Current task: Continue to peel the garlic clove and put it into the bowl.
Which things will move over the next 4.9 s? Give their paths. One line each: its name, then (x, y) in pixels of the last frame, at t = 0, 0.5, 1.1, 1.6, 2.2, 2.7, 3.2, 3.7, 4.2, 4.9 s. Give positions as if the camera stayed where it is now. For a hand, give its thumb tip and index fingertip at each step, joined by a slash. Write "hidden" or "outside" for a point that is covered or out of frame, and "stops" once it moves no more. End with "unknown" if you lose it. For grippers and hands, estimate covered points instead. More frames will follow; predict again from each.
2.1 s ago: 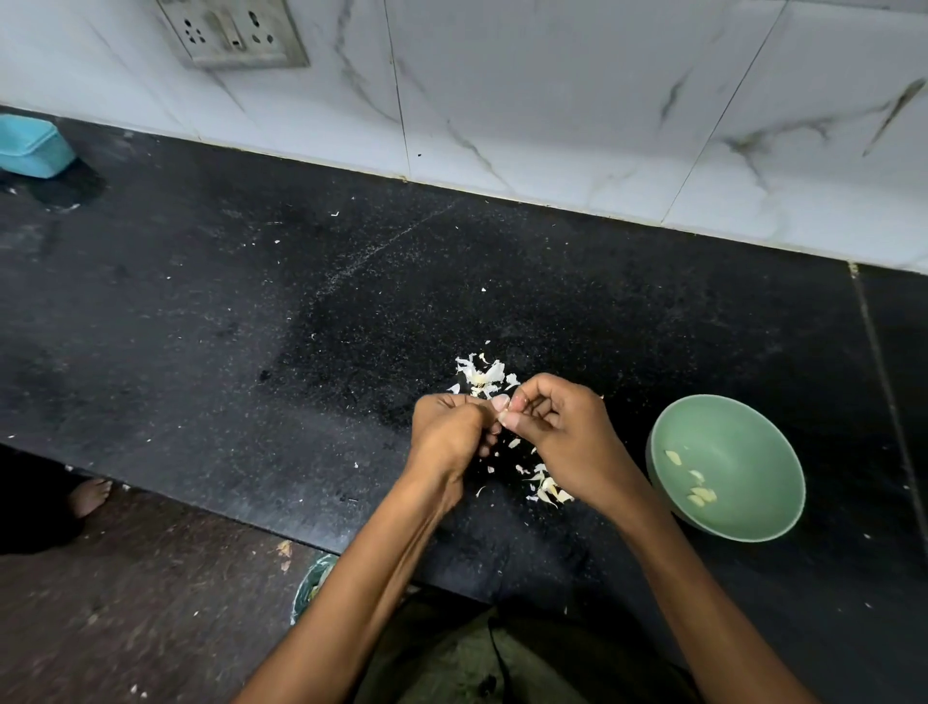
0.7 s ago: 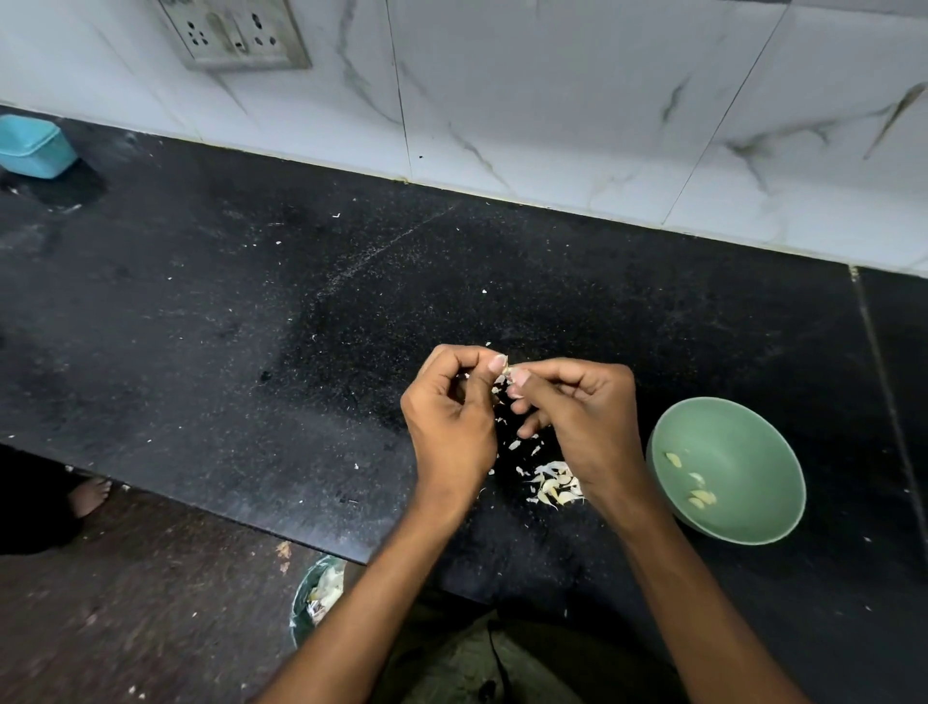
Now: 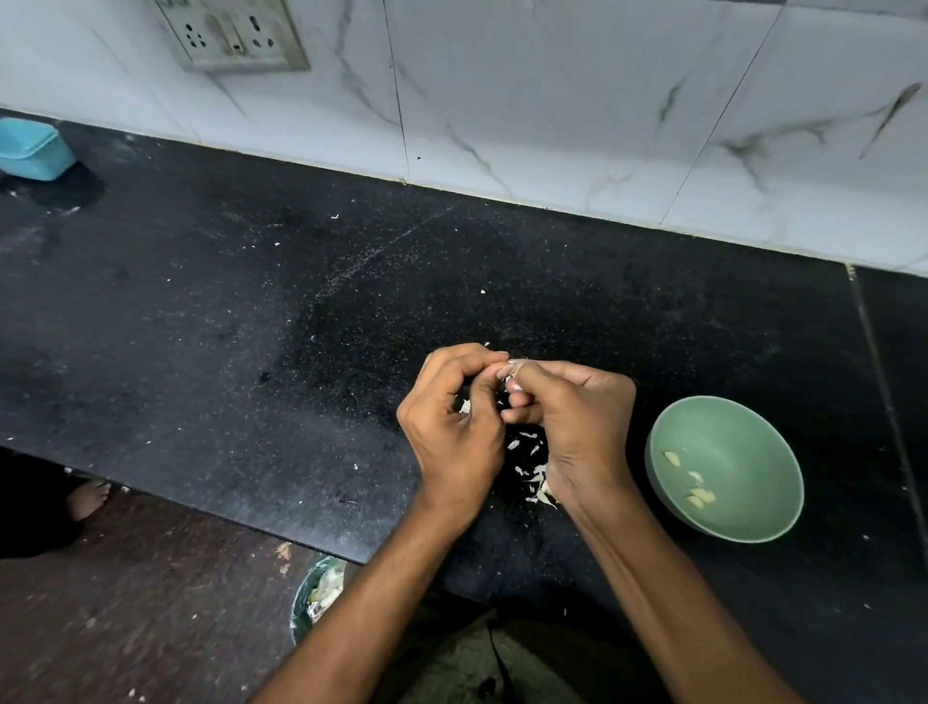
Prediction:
small garlic clove: (512, 369) (512, 359) (517, 360) (513, 367) (496, 356) (500, 362) (501, 370) (505, 362) (503, 356) (502, 368)
left hand: (482, 367)/(496, 361) (492, 356)/(501, 349) (490, 364)/(501, 345) (502, 374)/(502, 359) (502, 365)/(499, 358) (492, 370)/(491, 356) (494, 374)/(496, 360) (496, 365)/(502, 350) (496, 359)/(506, 350) (493, 369)/(501, 361)
right hand: (512, 374)/(508, 369) (516, 362)/(515, 354) (532, 368)/(525, 357) (521, 365)/(518, 363) (545, 355)/(531, 362) (507, 365)/(504, 366) (507, 370)/(505, 370) (505, 357)/(512, 364) (517, 355)/(514, 360) (506, 375)/(501, 379)

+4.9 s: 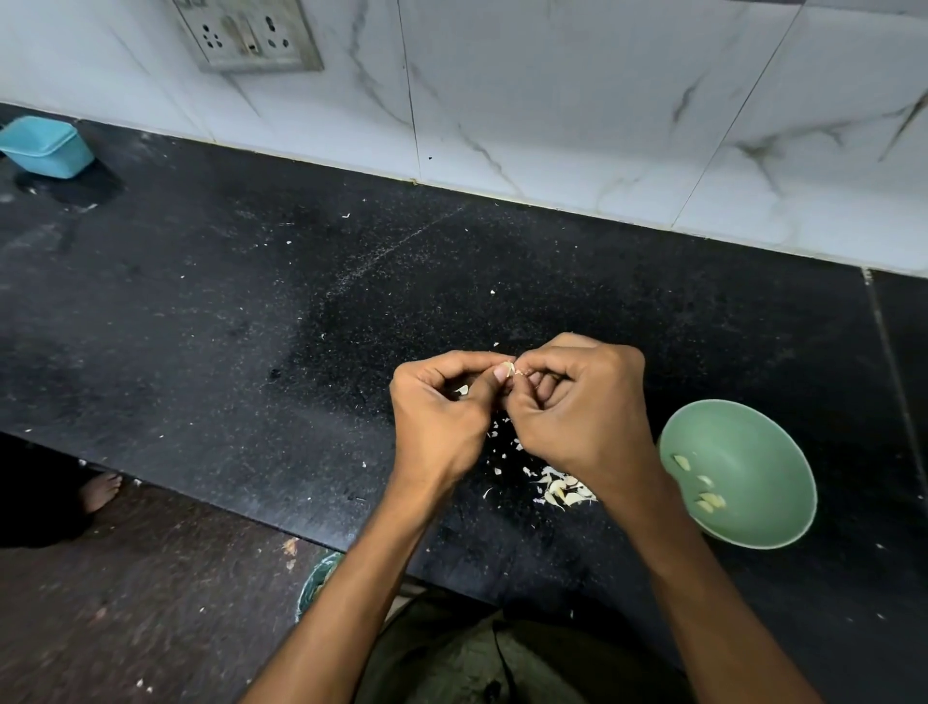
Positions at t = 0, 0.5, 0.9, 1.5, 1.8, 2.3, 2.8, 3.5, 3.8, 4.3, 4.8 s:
left hand: (502, 369)/(511, 362) (504, 377)/(514, 367) (502, 368)/(511, 357) (502, 369)/(509, 359) (519, 371)/(514, 360) (513, 387)/(515, 359) (507, 388)/(504, 377) (511, 385)/(511, 371) (515, 377)/(511, 375) (496, 376)/(502, 373) (495, 379)/(505, 377)
right hand: (516, 375)/(511, 380) (505, 380)/(510, 382) (521, 372)/(514, 374) (526, 360)/(519, 363) (521, 359)/(519, 357) (542, 350)/(539, 348) (517, 377)/(515, 379) (523, 371)/(523, 373) (521, 373)/(522, 379) (525, 347)/(521, 368) (496, 371)/(504, 362)

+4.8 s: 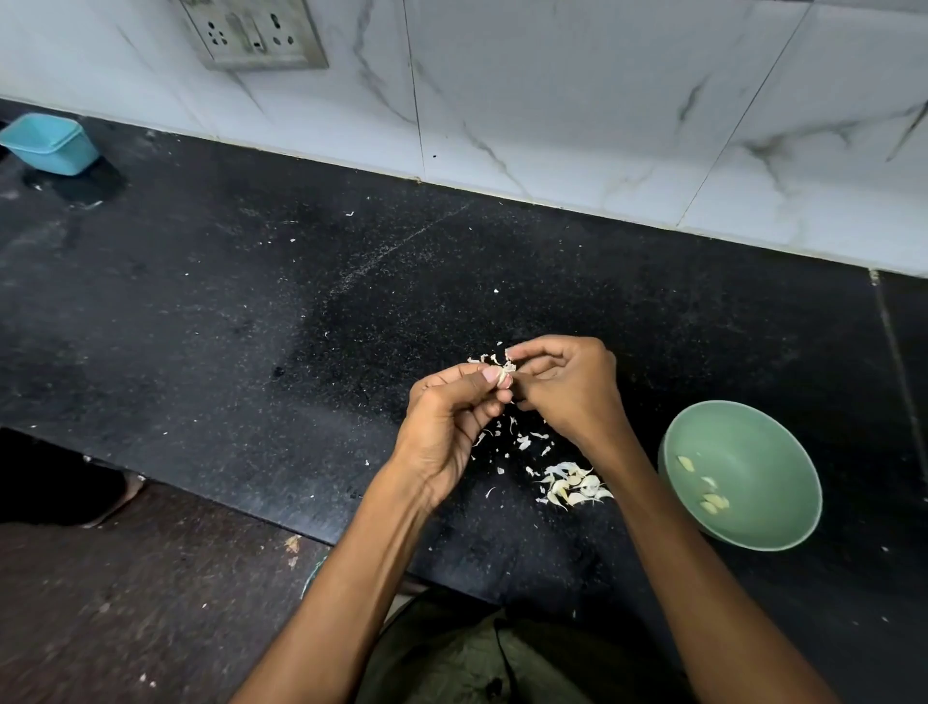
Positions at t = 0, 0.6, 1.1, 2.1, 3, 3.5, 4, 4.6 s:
left hand: (500, 379)/(510, 376) (506, 391)/(503, 379) (497, 385)/(509, 369) (502, 379)/(504, 372) (499, 367)/(500, 361) (503, 368)/(501, 367) (521, 387)/(513, 386) (504, 381)/(509, 387)
right hand: (500, 371)/(509, 361) (513, 368)/(507, 376) (520, 381)/(511, 375) (514, 380)/(511, 372) (520, 371)/(513, 362) (519, 369)/(516, 368) (514, 381)/(521, 377) (509, 374)/(509, 364)

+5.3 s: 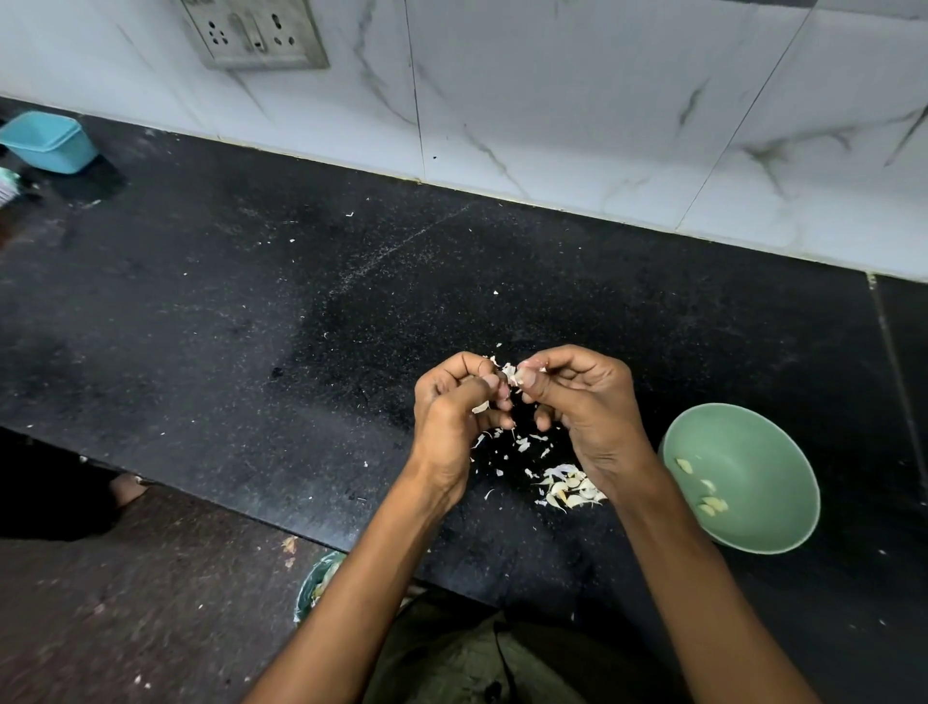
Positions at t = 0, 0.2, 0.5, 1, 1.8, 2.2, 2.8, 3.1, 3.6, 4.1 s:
small garlic clove: (515, 377) (522, 376) (522, 370) (543, 389) (697, 455) stops
small garlic clove: hidden hidden hidden hidden hidden hidden hidden (579, 466) (558, 433) (536, 416)
left hand: (497, 382)/(502, 387) (503, 379)/(506, 368) (511, 372)/(511, 368) (522, 385)/(531, 393) (580, 447)/(592, 444) (554, 443)/(569, 438) (517, 454)/(526, 438) (513, 458)/(524, 444) (543, 435)/(547, 427) (534, 424)/(546, 422)
right hand: (522, 377)/(522, 370) (526, 376)/(527, 367) (525, 372)/(529, 359) (550, 389)/(551, 383) (719, 460)/(710, 448) (676, 429)/(660, 410) (585, 478)/(569, 451) (594, 474)/(571, 459) (560, 432)/(571, 418) (537, 413)/(549, 399)

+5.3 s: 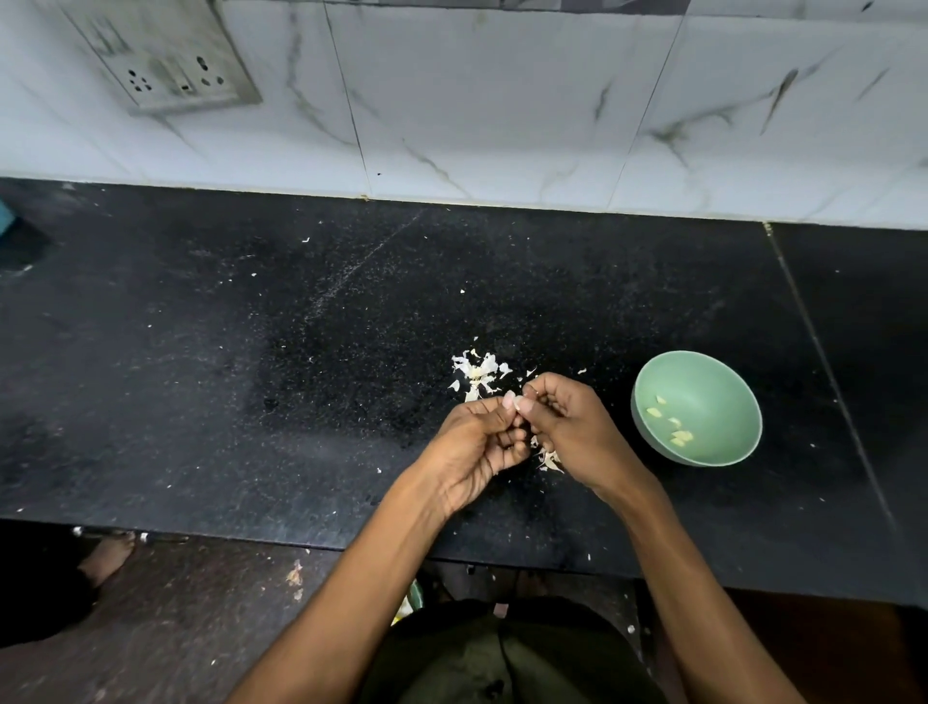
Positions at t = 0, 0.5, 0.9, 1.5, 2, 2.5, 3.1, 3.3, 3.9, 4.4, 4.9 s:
small garlic clove: (515, 402) (531, 361) (546, 359) (539, 347) (530, 338) (541, 337) (551, 335) stops
left hand: (518, 406)/(527, 412) (527, 363)/(547, 360) (541, 368)/(560, 362) (526, 334)/(531, 340) (523, 322)/(532, 334) (536, 326)/(548, 335) (548, 321)/(558, 330) (551, 323)/(555, 330) (545, 332)/(550, 326) (541, 331)/(546, 323) (542, 332)/(553, 329)
right hand: (516, 401)/(518, 411) (547, 359)/(540, 364) (566, 351)/(553, 356) (546, 344)/(556, 341) (535, 344)/(531, 338) (547, 338)/(545, 339) (545, 335)/(555, 340) (551, 334)/(559, 340) (559, 328)/(561, 332) (553, 329)/(549, 331) (552, 332)/(550, 333)

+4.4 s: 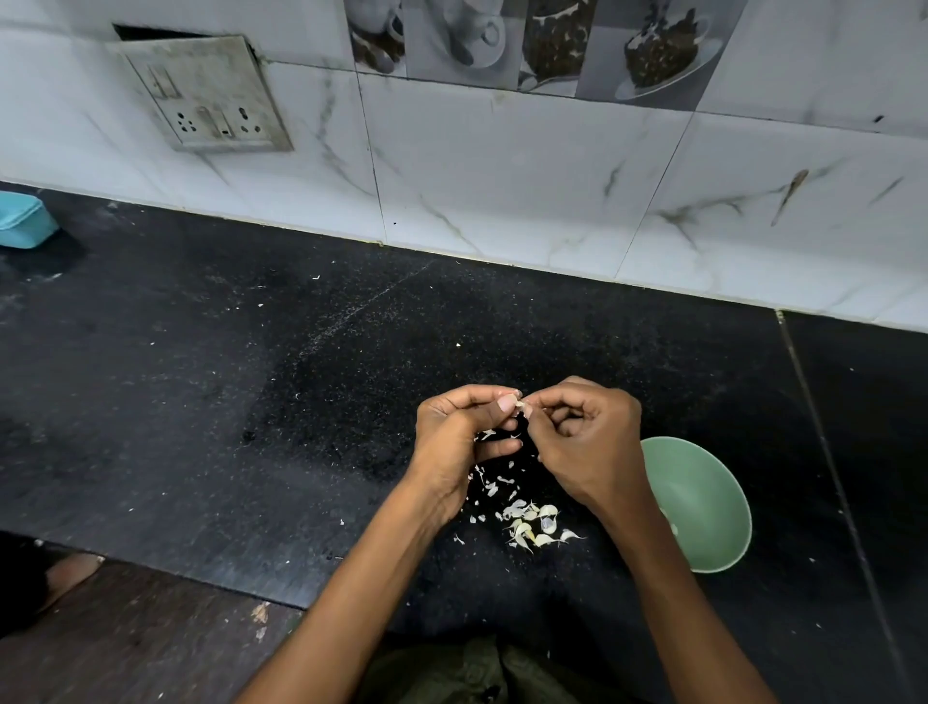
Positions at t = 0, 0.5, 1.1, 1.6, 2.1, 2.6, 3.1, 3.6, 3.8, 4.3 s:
small garlic clove: (523, 406) (522, 409) (521, 399) (523, 404) (519, 399) (510, 398) (511, 391) (511, 398) (510, 403) (509, 410)
left hand: (515, 405)/(519, 398) (515, 406)/(524, 406) (519, 393)/(522, 390) (513, 395)/(526, 397) (506, 394)/(518, 404) (493, 394)/(503, 412) (497, 396)/(517, 381) (506, 393)/(511, 390) (504, 394)/(509, 393) (505, 404)/(510, 402)

